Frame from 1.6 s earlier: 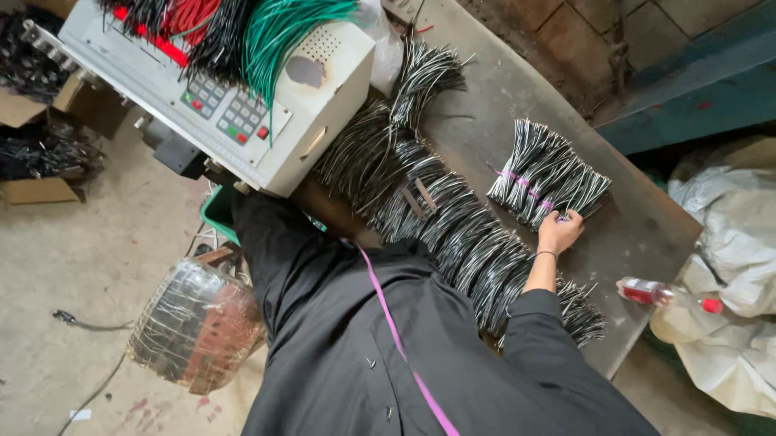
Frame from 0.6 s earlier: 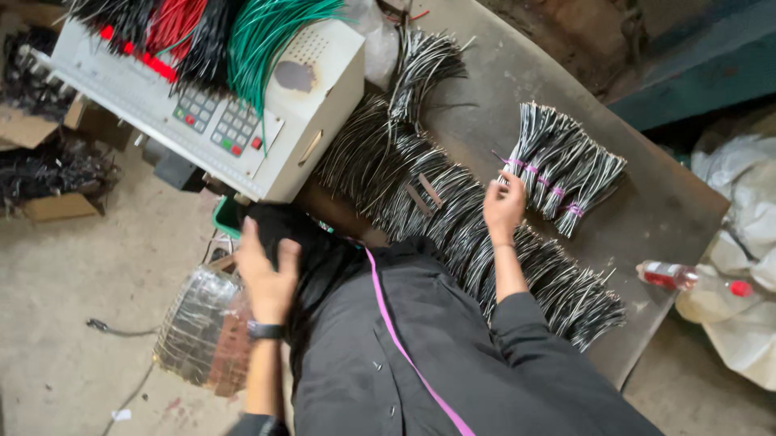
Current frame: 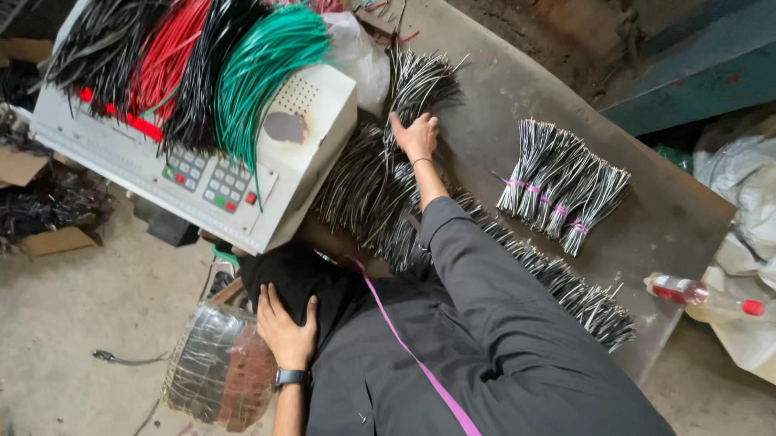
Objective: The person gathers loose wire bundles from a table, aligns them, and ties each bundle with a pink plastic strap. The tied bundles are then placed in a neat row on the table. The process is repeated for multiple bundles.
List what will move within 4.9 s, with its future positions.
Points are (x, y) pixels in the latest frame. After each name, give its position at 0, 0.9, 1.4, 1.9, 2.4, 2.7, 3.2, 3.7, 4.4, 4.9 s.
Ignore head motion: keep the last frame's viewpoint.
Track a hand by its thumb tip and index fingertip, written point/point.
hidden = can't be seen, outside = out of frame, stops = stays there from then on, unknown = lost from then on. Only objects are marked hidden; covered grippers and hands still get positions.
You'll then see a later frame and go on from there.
black-and-white wire bundle: (412, 103) (430, 98) (431, 94) (443, 91) (458, 107) (431, 189) (357, 275) (298, 244) (231, 96) (228, 134)
left hand: (313, 299)/(268, 284) (314, 281)/(270, 267) (315, 277)/(273, 264) (313, 272)/(271, 259) (309, 287)/(271, 276) (366, 285)/(353, 257) (362, 291)/(353, 285) (302, 259)/(296, 271) (296, 103)/(223, 52) (251, 120)/(240, 128)
right hand: (387, 110)/(430, 108) (421, 121)/(440, 95) (410, 111)/(446, 91) (446, 108)/(457, 96) (445, 116)/(448, 119) (438, 240)/(434, 225) (379, 350)/(361, 327) (351, 323)/(336, 296) (244, 134)/(234, 88) (283, 226)/(267, 199)

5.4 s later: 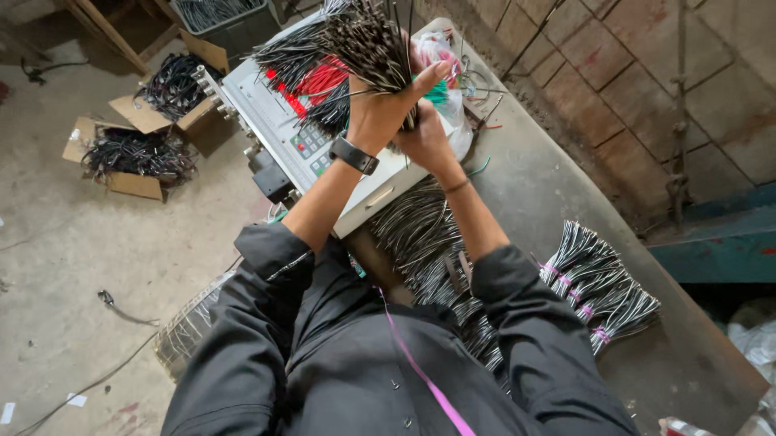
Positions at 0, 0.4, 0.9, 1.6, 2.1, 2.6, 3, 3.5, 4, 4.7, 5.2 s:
black-and-white wire bundle: (383, 67) (377, 93) (376, 100) (377, 95) (371, 140) (370, 241) (394, 297) (402, 312) (378, 279) (376, 267) (406, 282)
pink plastic strap: (416, 367) (416, 367) (416, 367) (416, 367) (416, 367) (416, 367) (416, 367) (416, 367) (416, 367) (416, 367) (306, 354)
left hand: (442, 71)/(413, 66) (434, 111)/(413, 98) (413, 78)/(397, 76) (423, 96)/(404, 81) (408, 127)/(396, 133) (397, 220)/(384, 226) (407, 322)/(404, 301) (421, 339)/(413, 318) (406, 295)/(408, 291) (404, 281)/(402, 274) (423, 301)/(407, 285)
right hand: (380, 124)/(384, 112) (367, 127)/(374, 98) (383, 171)/(376, 149) (370, 122)/(378, 82) (377, 197)/(380, 179) (384, 296)/(382, 282) (438, 248)/(410, 246) (472, 234)/(461, 241) (433, 281)/(426, 274) (400, 265)/(398, 254) (304, 381)/(302, 367)

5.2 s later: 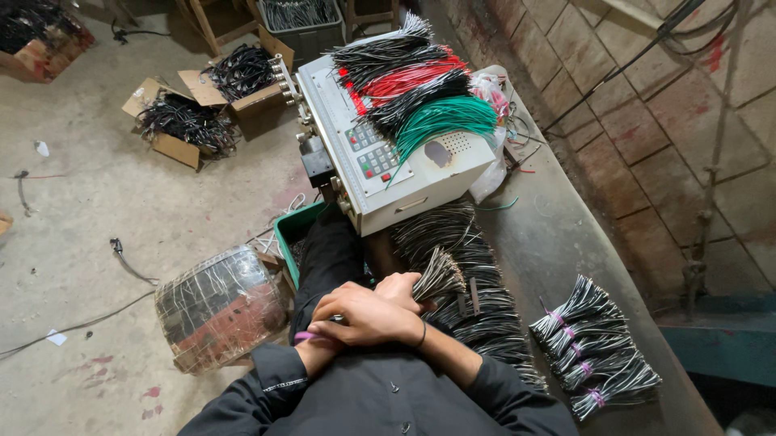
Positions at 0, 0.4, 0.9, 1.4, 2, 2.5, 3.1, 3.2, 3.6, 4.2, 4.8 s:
black-and-white wire bundle: (422, 285) (416, 272) (297, 214) (249, 220) (294, 222) (369, 206) (381, 191) (390, 188) (434, 100) (438, 106) (395, 183)
pink plastic strap: (306, 335) (307, 331) (439, 326) (433, 337) (426, 354) stops
left hand: (434, 306)/(422, 288) (427, 287)/(423, 275) (306, 183)/(307, 186) (244, 181)/(243, 195) (299, 190)/(308, 193) (400, 208)/(391, 176) (413, 163)/(394, 167) (422, 157)/(401, 159) (485, 108)/(458, 92) (477, 117)/(463, 97) (425, 146)/(417, 150)
right hand: (316, 339)/(314, 329) (345, 339)/(339, 337) (497, 397)/(491, 404) (500, 418)/outside (402, 243)/(392, 211) (385, 251)/(396, 228) (387, 244)/(395, 235) (384, 250)/(383, 240) (434, 139)/(433, 124) (429, 121)/(443, 93) (388, 220)/(381, 218)

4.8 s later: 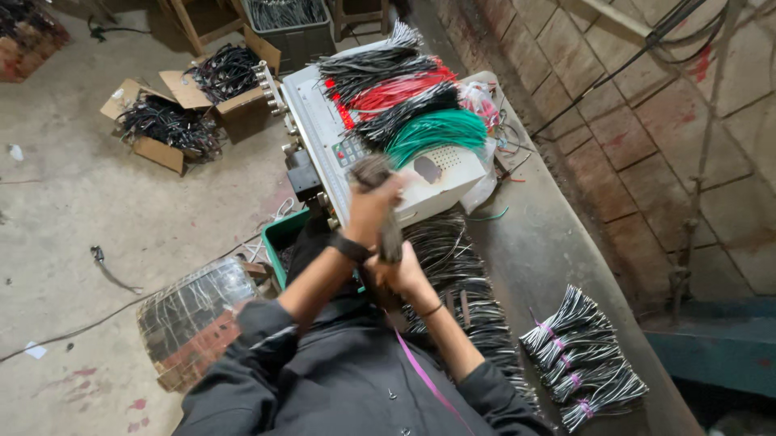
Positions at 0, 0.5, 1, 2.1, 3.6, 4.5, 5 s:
black-and-white wire bundle: (382, 212) (285, 346) (294, 350) (381, 322) (435, 284) stops
pink plastic strap: (418, 367) (418, 367) outside (375, 319) (436, 315) (436, 306) (431, 305)
left hand: (412, 179)/(404, 181) (302, 318)/(327, 293) (330, 354)/(309, 356) (362, 341)/(368, 324) (456, 299)/(446, 320) (444, 307)/(438, 303) (428, 294)/(421, 294)
right hand: (375, 248)/(368, 244) (329, 324)/(325, 310) (409, 411)/(392, 412) (404, 328)/(387, 322) (439, 325)/(446, 319) (443, 317)/(443, 309) (458, 323)/(456, 324)

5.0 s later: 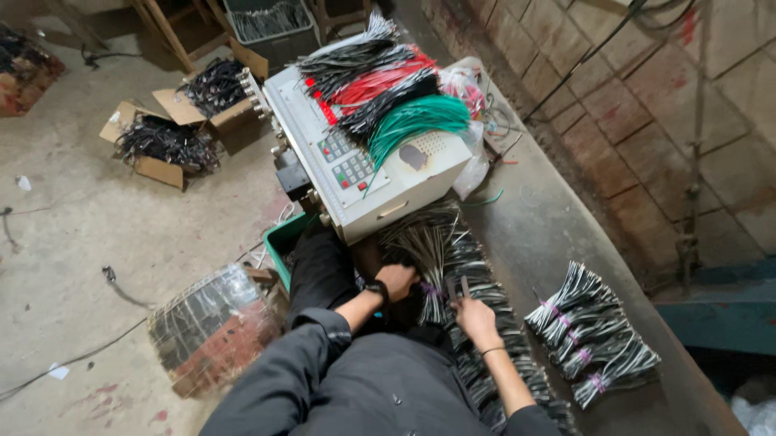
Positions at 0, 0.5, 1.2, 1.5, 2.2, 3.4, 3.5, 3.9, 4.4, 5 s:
pink plastic strap: (428, 289) (438, 291) (438, 288) (435, 298) (434, 298) (407, 302) (405, 303) (411, 291) stops
flat metal cutting blade: (466, 287) (466, 287) (466, 287) (466, 287) (466, 287) (467, 293) (465, 291) (423, 315) (493, 289) (419, 311)
left hand: (422, 276)/(415, 278) (443, 292)/(443, 292) (438, 292)/(436, 290) (436, 296)/(430, 296) (449, 279)/(444, 302) (410, 300)/(399, 294) (413, 307)/(407, 308) (414, 288)/(417, 301) (408, 291)/(408, 299) (425, 298)/(423, 305)
right hand: (455, 304)/(454, 305) (445, 289)/(442, 281) (439, 292)/(445, 291) (442, 297)/(445, 297) (403, 283)/(409, 273) (464, 302)/(478, 292) (467, 303)/(477, 299) (429, 316)/(426, 318) (504, 293)/(497, 294) (420, 308)/(418, 309)

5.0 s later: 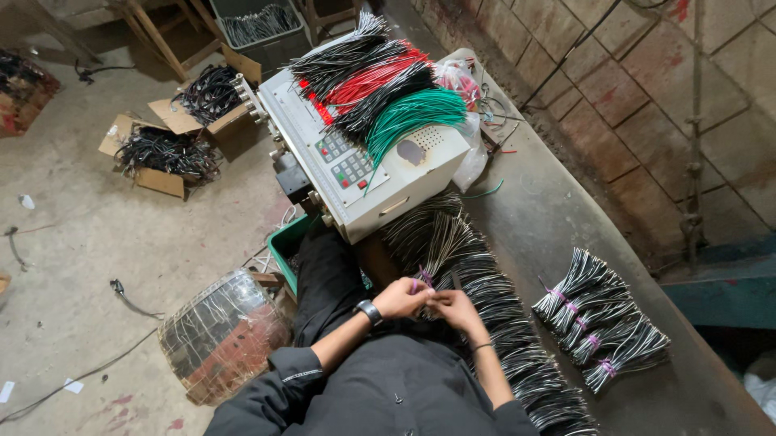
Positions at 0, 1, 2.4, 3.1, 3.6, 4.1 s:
black-and-white wire bundle: (438, 258) (426, 255) (456, 253) (582, 264) (671, 385) (655, 385)
pink plastic strap: (420, 285) (383, 362) (460, 394) stops
flat metal cutting blade: (427, 305) (468, 270) (485, 284) stops
left hand: (432, 292)/(431, 299) (426, 375)/(461, 402) (365, 293)/(359, 292) (363, 290)/(358, 293) (359, 279)/(355, 286) (354, 274)/(348, 283)
right hand: (427, 302)/(426, 303) (477, 276)/(474, 276) (431, 273)/(443, 285) (553, 293)/(543, 285) (643, 387)/(668, 388) outside

